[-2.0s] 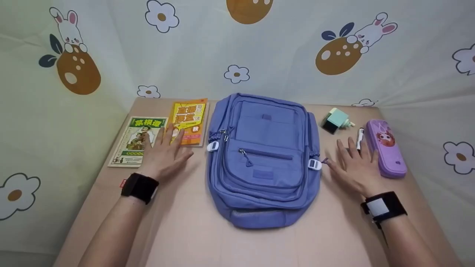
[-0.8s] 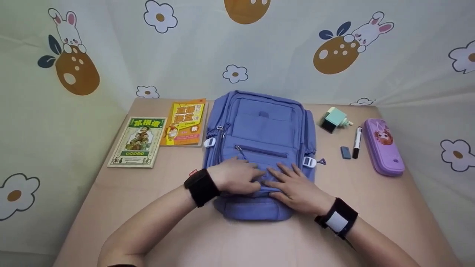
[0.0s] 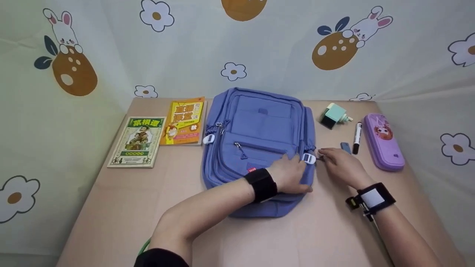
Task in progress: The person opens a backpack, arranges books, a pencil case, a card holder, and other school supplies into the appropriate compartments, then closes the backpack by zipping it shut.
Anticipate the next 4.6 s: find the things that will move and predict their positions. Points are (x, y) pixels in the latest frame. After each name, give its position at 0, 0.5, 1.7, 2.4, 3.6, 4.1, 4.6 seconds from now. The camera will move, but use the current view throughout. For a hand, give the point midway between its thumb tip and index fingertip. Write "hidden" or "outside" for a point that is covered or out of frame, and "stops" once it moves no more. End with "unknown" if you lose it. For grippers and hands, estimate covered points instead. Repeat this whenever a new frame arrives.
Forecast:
left hand: (302, 179) (296, 185) (291, 177) stops
right hand: (317, 157) (313, 159) (314, 164) (317, 171) (314, 176) (314, 179) (313, 182)

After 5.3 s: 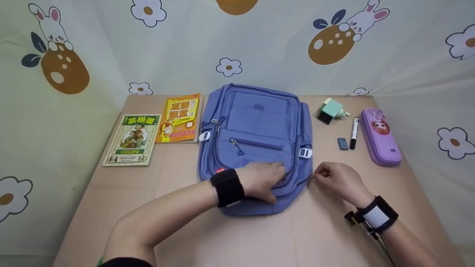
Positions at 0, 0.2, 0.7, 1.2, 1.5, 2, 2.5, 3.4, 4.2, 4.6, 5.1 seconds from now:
left hand: (275, 192) (264, 191) (263, 184) (262, 183) (263, 183) (263, 184) (262, 184) (253, 183) (254, 181) (254, 182) (236, 188)
right hand: (311, 179) (311, 179) (312, 181) (311, 184) (309, 186) (307, 188) (306, 190) (307, 193) (297, 198) stops

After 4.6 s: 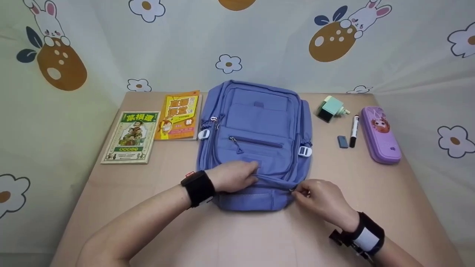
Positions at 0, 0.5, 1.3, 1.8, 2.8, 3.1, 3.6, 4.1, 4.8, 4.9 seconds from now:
left hand: (253, 180) (236, 186) (226, 179) (229, 179) (231, 185) (219, 185) (223, 176) stops
right hand: (292, 197) (294, 195) (287, 198) (281, 200) (280, 199) (280, 199) (278, 200) (267, 200) (248, 199) (247, 199)

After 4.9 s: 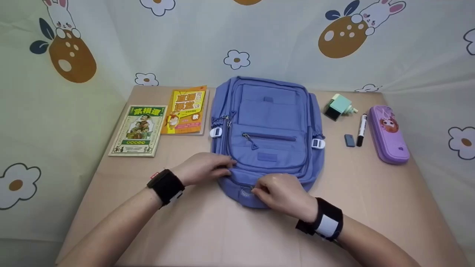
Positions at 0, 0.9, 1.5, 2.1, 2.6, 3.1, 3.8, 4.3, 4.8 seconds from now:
left hand: (230, 171) (220, 161) (219, 167) (222, 170) stops
right hand: (253, 194) (254, 195) (255, 195) (256, 195) (249, 194) (233, 191) (265, 180) (261, 184) (261, 181)

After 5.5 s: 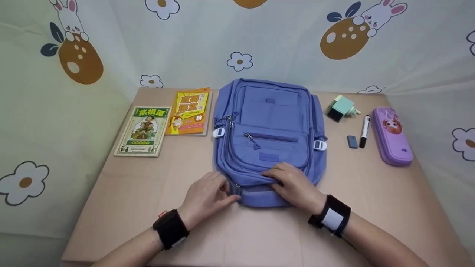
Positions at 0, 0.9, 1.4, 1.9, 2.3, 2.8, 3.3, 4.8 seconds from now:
left hand: (229, 196) (228, 193) (225, 190) (213, 181) (215, 181) (216, 181) (211, 179) (205, 165)
right hand: (263, 181) (262, 181) (264, 180) (263, 181) (257, 184) (237, 181) (238, 179) (228, 180)

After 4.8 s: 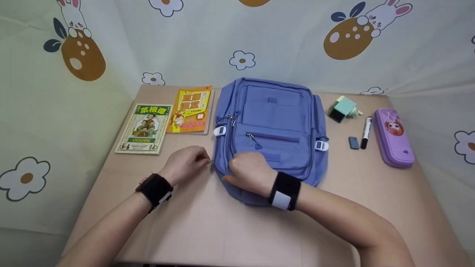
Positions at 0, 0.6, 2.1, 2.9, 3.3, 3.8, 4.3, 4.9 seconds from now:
left hand: (206, 164) (205, 162) (208, 136) (207, 136) (224, 153) (236, 171) (237, 143) (236, 121)
right hand: (229, 179) (229, 175) (228, 175) (233, 178) (252, 183) (273, 178) (297, 163) (311, 140)

